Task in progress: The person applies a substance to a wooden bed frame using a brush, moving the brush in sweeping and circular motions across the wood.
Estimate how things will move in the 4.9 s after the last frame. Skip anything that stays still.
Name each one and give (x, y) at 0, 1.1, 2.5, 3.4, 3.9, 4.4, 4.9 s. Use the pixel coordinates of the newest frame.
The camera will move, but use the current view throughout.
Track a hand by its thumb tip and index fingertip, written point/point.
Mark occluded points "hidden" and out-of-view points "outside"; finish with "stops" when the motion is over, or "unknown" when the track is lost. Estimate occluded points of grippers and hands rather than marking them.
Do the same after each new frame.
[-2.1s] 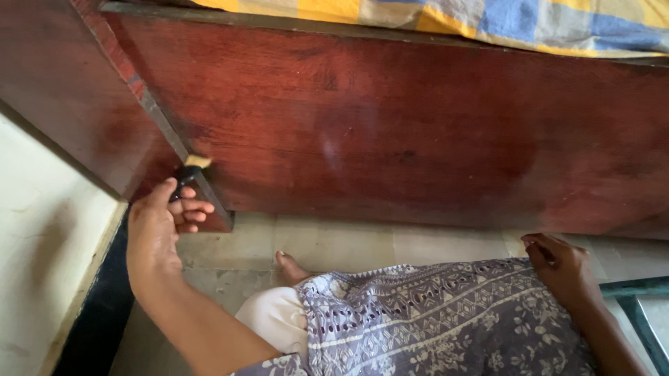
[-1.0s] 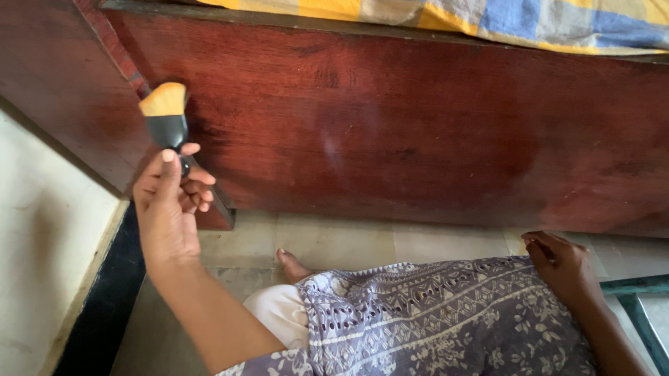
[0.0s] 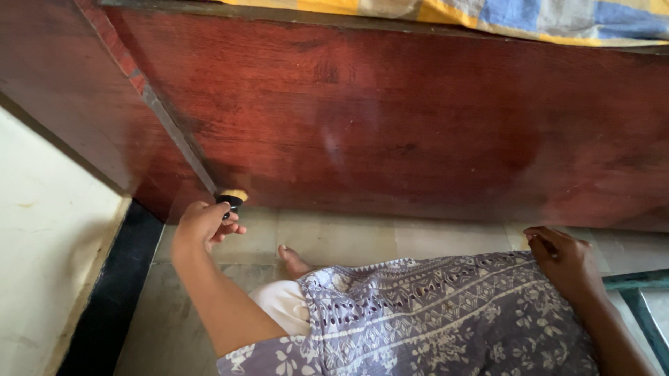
black brush with yellow bristles: (229, 203) (144, 138) (243, 200) (215, 169) (188, 139) (185, 124) (187, 136)
left hand: (226, 208)/(233, 218) (139, 169)/(170, 179) (237, 204)/(244, 214) (200, 172)/(219, 185) (175, 154)/(203, 163) (184, 142)/(206, 141) (185, 152)/(209, 161)

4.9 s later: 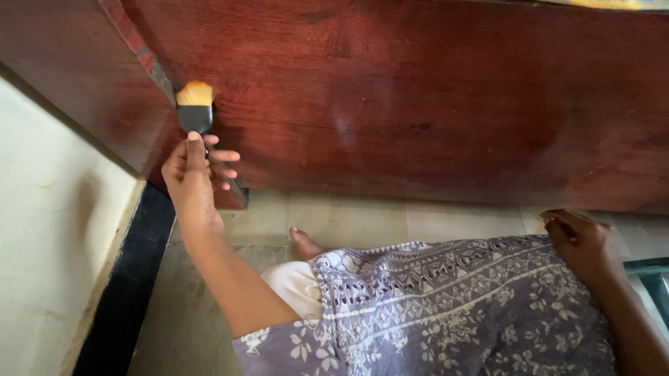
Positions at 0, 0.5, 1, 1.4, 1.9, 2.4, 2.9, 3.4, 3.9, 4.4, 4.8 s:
black brush with yellow bristles: (194, 116) (210, 137) (228, 165) (242, 184) (240, 193) (233, 182) (217, 161) (178, 135) (158, 151) (183, 181) (190, 194)
left hand: (192, 132)/(217, 142) (204, 150)/(220, 160) (220, 173)/(229, 181) (235, 190)/(240, 193) (232, 196)/(238, 200) (223, 186)/(231, 194) (204, 169)/(219, 177) (173, 158)/(193, 157) (153, 167)/(173, 170) (178, 188)/(191, 194) (190, 203)/(199, 206)

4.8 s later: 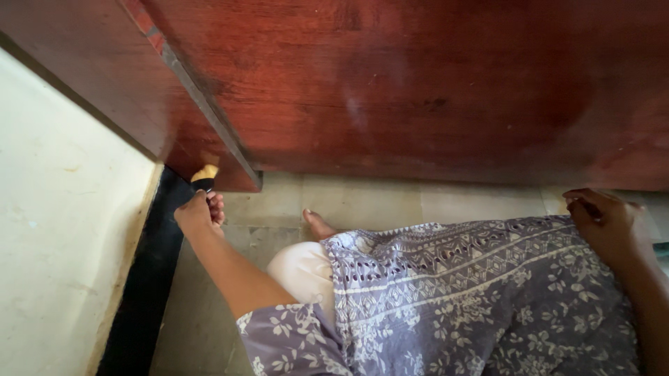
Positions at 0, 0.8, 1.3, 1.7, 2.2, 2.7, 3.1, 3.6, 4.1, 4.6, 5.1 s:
black brush with yellow bristles: (204, 182) (188, 191) (214, 195) (232, 196) (244, 195) (252, 192) (254, 180) (260, 157) (242, 153) (240, 153) (240, 148)
left hand: (204, 191)/(213, 194) (192, 200)/(184, 202) (217, 196)/(218, 199) (224, 203)/(225, 201) (235, 200)/(240, 199) (240, 198)/(245, 197) (241, 187)/(242, 187) (246, 165)/(246, 165) (226, 162)/(222, 168) (224, 164)/(217, 174) (225, 165)/(222, 163)

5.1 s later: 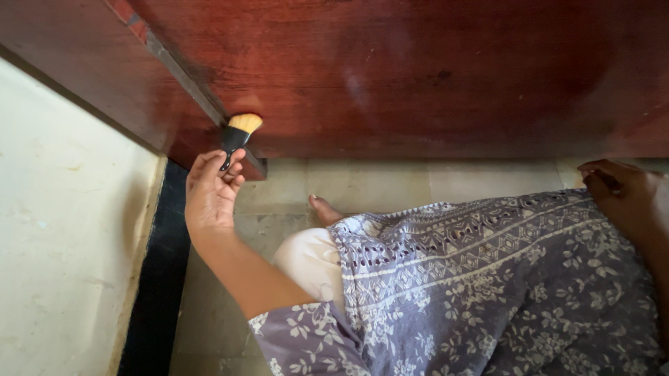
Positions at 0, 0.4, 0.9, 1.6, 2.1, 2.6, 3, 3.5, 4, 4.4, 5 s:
black brush with yellow bristles: (236, 137) (241, 137) (244, 138) (245, 135) (251, 131) (388, 103) (461, 95) (496, 62) (533, 21) (534, 19) outside
left hand: (222, 155)/(219, 154) (226, 152)/(223, 151) (230, 153)/(226, 153) (236, 156)/(228, 152) (243, 154)/(231, 148) (371, 126)/(365, 115) (437, 107)/(432, 107) (476, 97)/(481, 78) (513, 83)/(515, 46) (518, 74)/(519, 45) (473, 53)/(480, 26)
right hand: (589, 175)/(589, 169) (589, 175)/(589, 169) (588, 174)/(589, 169) (591, 173)/(590, 169) (591, 175)/(591, 168) (497, 184)/(487, 173) (483, 121)/(446, 117) (490, 111)/(481, 87) (516, 95)/(526, 52) (525, 85)/(538, 43) (569, 64)/(603, 20)

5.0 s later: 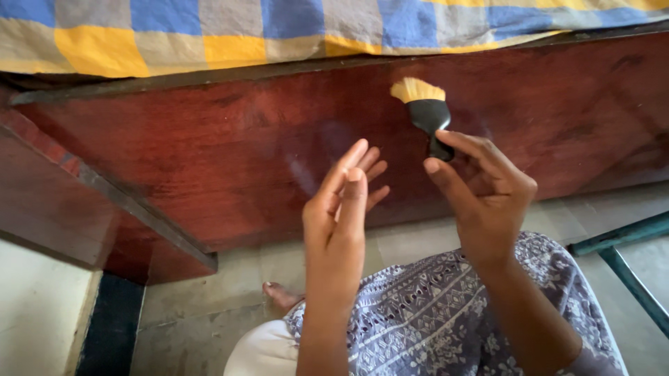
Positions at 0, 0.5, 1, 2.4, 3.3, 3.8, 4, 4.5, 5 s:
black brush with yellow bristles: (429, 114) (415, 126) (435, 118) (381, 206) (380, 256) (380, 256) (380, 256) (375, 255) (369, 246)
left hand: (355, 170)/(363, 141) (341, 172)/(350, 143) (341, 168)/(350, 144) (324, 172)/(350, 155) (300, 193)/(329, 181) (294, 198)/(350, 179) (289, 196)/(345, 175) (268, 195)/(312, 176) (260, 196)/(300, 177)
right hand: (430, 164)/(443, 134) (424, 173)/(435, 144) (445, 162)/(456, 132) (394, 238)/(391, 224) (399, 223)/(390, 217) (502, 188)/(422, 173) (393, 222)/(389, 216) (395, 256)/(380, 245) (384, 253)/(381, 244)

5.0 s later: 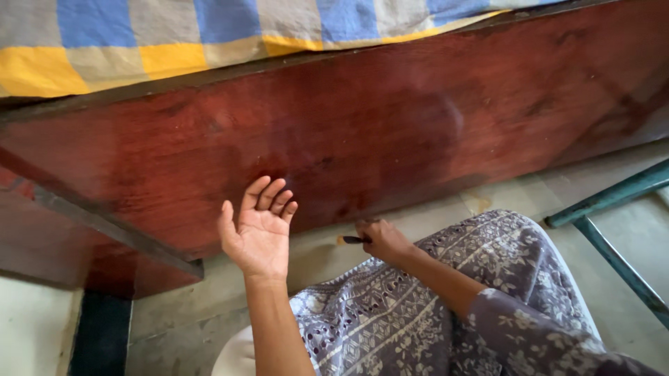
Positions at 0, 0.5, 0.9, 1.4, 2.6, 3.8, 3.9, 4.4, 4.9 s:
black brush with yellow bristles: (351, 239) (346, 170) (385, 107) (386, 108) (388, 198) (357, 59) (354, 68) (357, 126) (355, 187)
left hand: (224, 204)/(265, 180) (218, 209)/(256, 184) (216, 212)/(253, 188) (216, 210)/(252, 187) (219, 208)/(254, 185) (214, 211)/(246, 192) stops
right hand: (367, 245)/(364, 236) (367, 188)/(371, 177) (401, 133)/(414, 125) (402, 132)/(414, 129) (395, 214)/(403, 212) (381, 84)/(399, 89) (375, 87)/(394, 96) (371, 140)/(384, 147) (363, 202)/(373, 203)

